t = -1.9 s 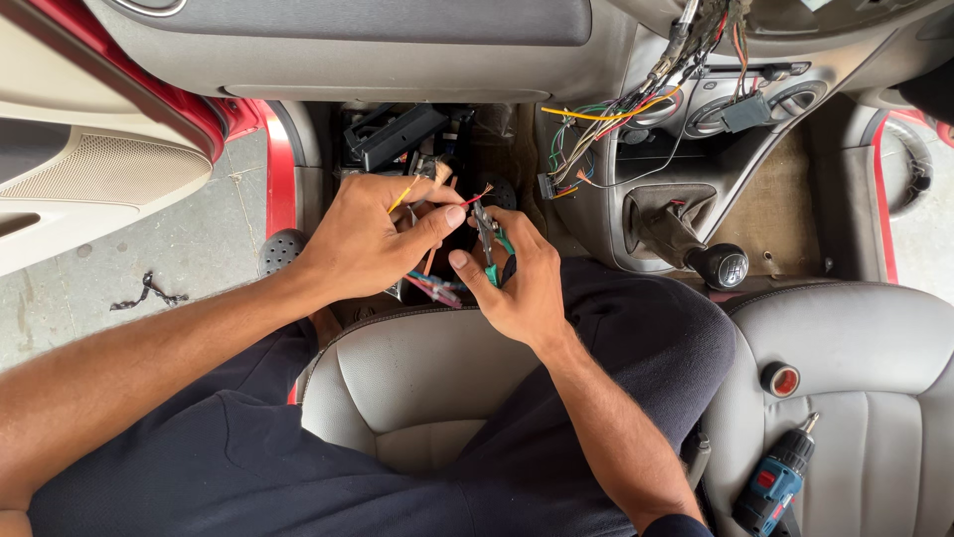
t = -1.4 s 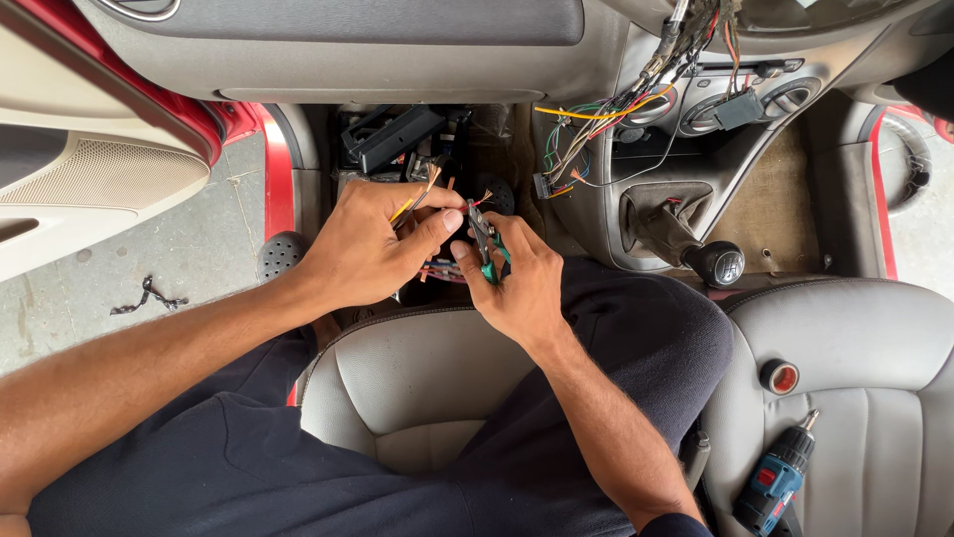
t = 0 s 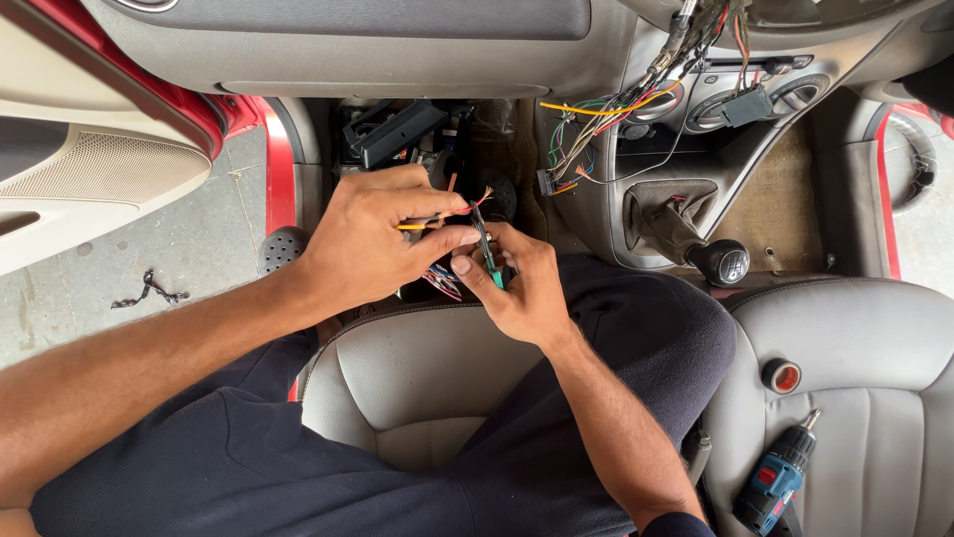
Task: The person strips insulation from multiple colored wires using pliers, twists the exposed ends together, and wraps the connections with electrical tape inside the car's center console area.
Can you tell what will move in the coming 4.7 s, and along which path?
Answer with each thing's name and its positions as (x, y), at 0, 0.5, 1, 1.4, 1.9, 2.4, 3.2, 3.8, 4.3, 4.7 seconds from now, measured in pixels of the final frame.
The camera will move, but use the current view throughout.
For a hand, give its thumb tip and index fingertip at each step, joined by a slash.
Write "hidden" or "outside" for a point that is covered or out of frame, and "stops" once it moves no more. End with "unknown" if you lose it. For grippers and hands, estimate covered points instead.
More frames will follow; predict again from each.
green-handled wire stripper pliers: (487, 249) (485, 244) (527, 249) (497, 254) (498, 253) (502, 246) (447, 339) (444, 363) stops
small multicolored wire harness: (425, 254) (418, 262) (416, 255) (419, 267) (421, 267) (422, 268) (408, 223) (423, 242) (496, 224) (525, 179)
thick taped car wiring loom: (619, 112) (619, 112) (619, 112) (619, 112) (619, 112) (619, 112) (619, 112) (619, 112) (619, 112) (637, 89)
left hand: (470, 239)/(460, 204) (471, 230)/(439, 209) (463, 231)/(436, 208) (482, 260)/(460, 223) (485, 257)/(451, 229) (483, 247)/(406, 247) (428, 174)/(431, 183) (467, 219)/(472, 203) (547, 179)/(545, 173) (571, 157)/(577, 141)
right hand: (454, 260)/(464, 240) (458, 261)/(458, 240) (483, 275)/(503, 219) (461, 283)/(468, 228) (466, 273)/(472, 248) (468, 265)/(471, 255) (453, 404)/(445, 333) (486, 260)/(498, 241) (636, 172)/(655, 148) (591, 172)/(606, 145)

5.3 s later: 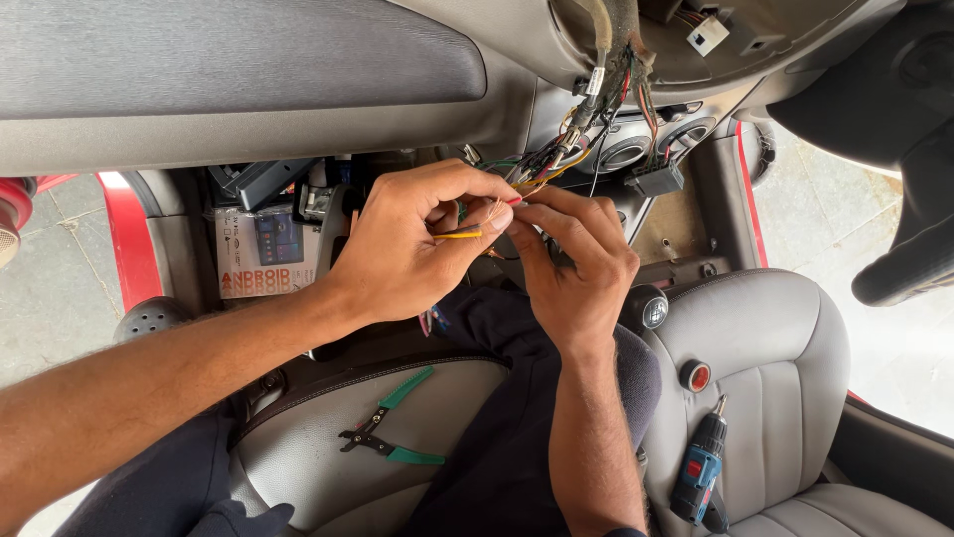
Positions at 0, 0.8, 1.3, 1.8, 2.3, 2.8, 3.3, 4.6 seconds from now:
small multicolored wire harness: (455, 239) (464, 229) (487, 225) (483, 240) (493, 247) (499, 277) (497, 267) (498, 266)
left hand: (505, 218)/(511, 203) (523, 222)/(526, 201) (525, 235)/(532, 213) (525, 232)/(532, 216) (521, 238)/(527, 223) (518, 254)/(520, 251) (507, 248)/(511, 234) (504, 242)/(507, 228)
right hand: (509, 218)/(524, 205) (521, 217)/(565, 216) (539, 219)/(548, 203) (544, 222)/(558, 216) (552, 222)/(563, 220) (577, 254)/(548, 278) (544, 252)/(557, 242) (541, 255)/(559, 240)

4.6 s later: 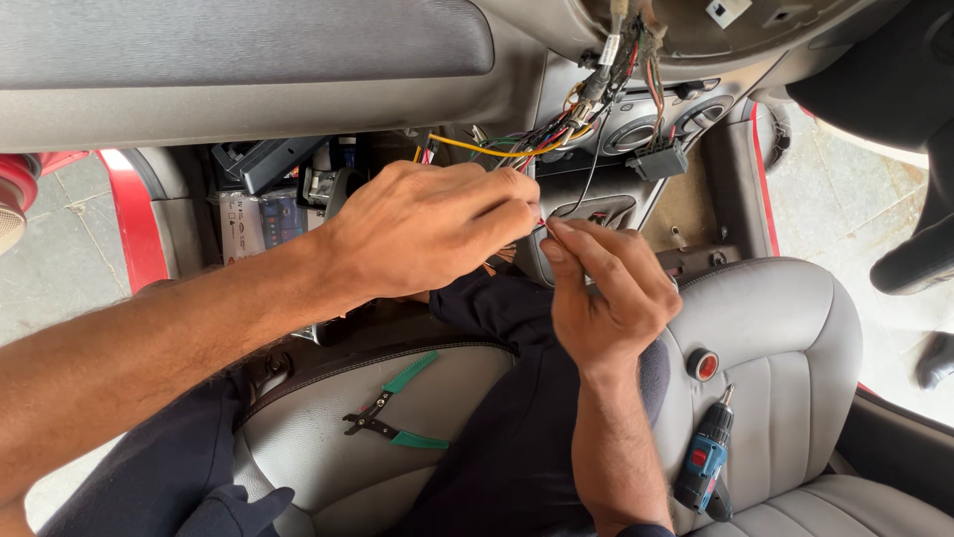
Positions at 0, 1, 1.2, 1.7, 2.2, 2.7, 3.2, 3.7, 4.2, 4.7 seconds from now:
small multicolored wire harness: (504, 251) (501, 251) (502, 250) (500, 249) (504, 253) (488, 225) (467, 227) (450, 262) (453, 280) (457, 278)
left hand: (510, 226)/(514, 212) (518, 232)/(514, 213) (513, 227)/(508, 212) (513, 232)/(510, 213) (513, 232)/(517, 217) (508, 249)/(537, 185) (436, 263)/(496, 212) (466, 232)/(512, 227) (483, 244)/(494, 173) (493, 258)/(495, 229)
right hand: (549, 240)/(568, 225) (572, 233)/(574, 210) (544, 234)/(563, 226) (563, 237)/(579, 226) (596, 240)/(563, 238) (579, 227)/(574, 219) (518, 247)/(559, 225) (509, 284)/(523, 271) (502, 290)/(515, 286) (566, 246)/(592, 246)

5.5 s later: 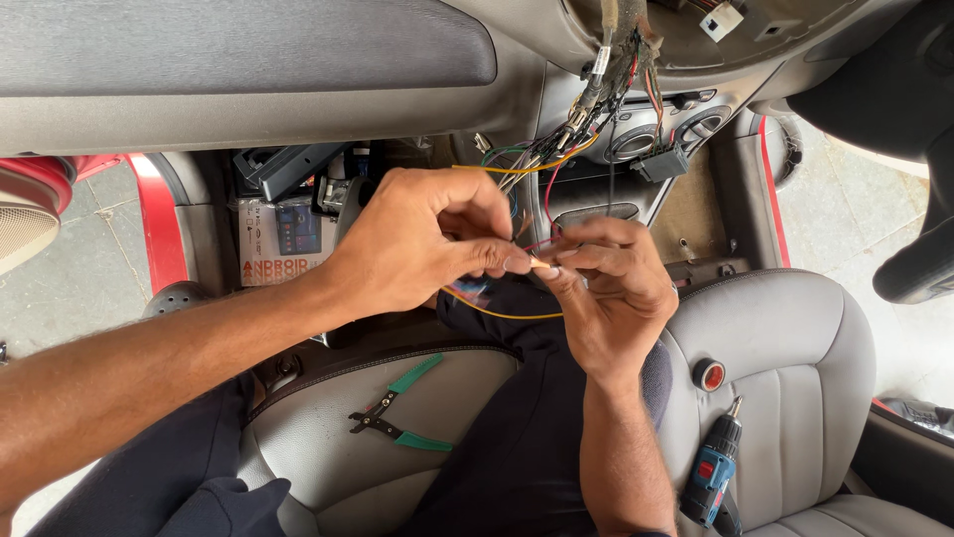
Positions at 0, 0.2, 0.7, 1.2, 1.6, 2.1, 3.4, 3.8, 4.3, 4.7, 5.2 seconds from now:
small multicolored wire harness: (477, 286) (468, 291) (495, 262) (493, 264) (491, 266) (492, 271) (483, 271) (495, 279) (485, 269) stops
left hand: (520, 264)/(506, 240) (524, 260)/(531, 240) (544, 257)/(545, 243) (539, 251)/(538, 238) (542, 256)/(549, 234) (534, 254)/(533, 244) (494, 241)/(491, 235) (494, 261)/(492, 249) (487, 251)/(487, 235) (488, 253)/(487, 242) (491, 247)/(479, 235)
right hand: (544, 264)/(564, 257) (542, 257)/(564, 256) (536, 254)/(561, 253) (546, 257)/(593, 238) (549, 254)/(609, 254) (529, 258)/(570, 236) (555, 270)/(585, 255) (539, 260)/(548, 248) (543, 259)/(558, 236) (524, 262)/(543, 253) (540, 276)/(561, 248)

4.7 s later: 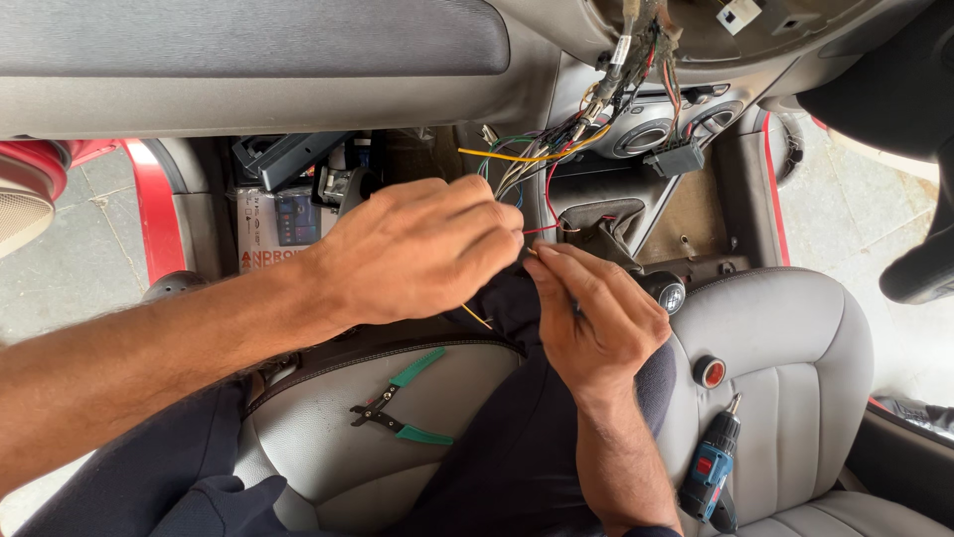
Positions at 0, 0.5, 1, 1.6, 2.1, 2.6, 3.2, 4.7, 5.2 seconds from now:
small multicolored wire harness: (495, 273) (492, 272) (506, 262) (502, 266) (498, 274) (506, 269) (501, 265) (461, 274) (494, 314)
left hand: (496, 252)/(495, 240) (499, 245)/(487, 233) (500, 259)/(481, 253) (491, 253)/(468, 248) (496, 248)/(475, 246) (487, 269)/(477, 257) (487, 264)/(469, 264) (465, 225)/(454, 210) (469, 229)/(465, 215)
right hand: (531, 261)/(551, 253) (548, 276)/(570, 248) (546, 274)/(518, 279) (517, 271)/(509, 266) (518, 270)/(543, 250) (543, 267)/(526, 282) (523, 265)/(520, 258) (482, 325)/(481, 289) (508, 353)/(493, 280)

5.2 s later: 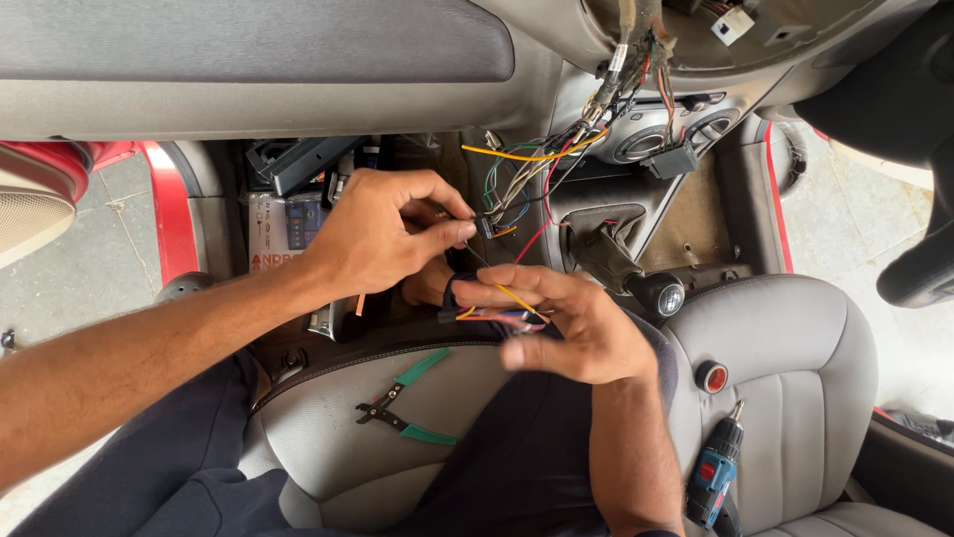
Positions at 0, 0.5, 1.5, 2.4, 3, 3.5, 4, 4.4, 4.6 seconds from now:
small multicolored wire harness: (492, 310) (470, 277) (489, 276) (488, 282) (472, 291) (480, 290) (460, 254) (422, 240) (422, 240)
thick taped car wiring loom: (577, 133) (578, 134) (574, 138) (574, 136) (574, 134) (574, 134) (574, 134) (535, 125) (575, 107)
left hand: (467, 230)/(463, 217) (479, 237)/(486, 221) (488, 234)/(493, 226) (492, 230)/(496, 221) (472, 240)/(495, 212) (466, 260)/(469, 249) (480, 184)/(476, 132) (474, 147)/(472, 137) (517, 127)/(518, 129)
right hand: (506, 346)/(491, 277) (495, 270)/(488, 253) (504, 253)/(508, 253) (491, 266)/(509, 258) (487, 272)/(497, 265) (475, 279)/(489, 269) (448, 298)/(445, 282) (393, 395)/(404, 350) (396, 445)/(390, 378)

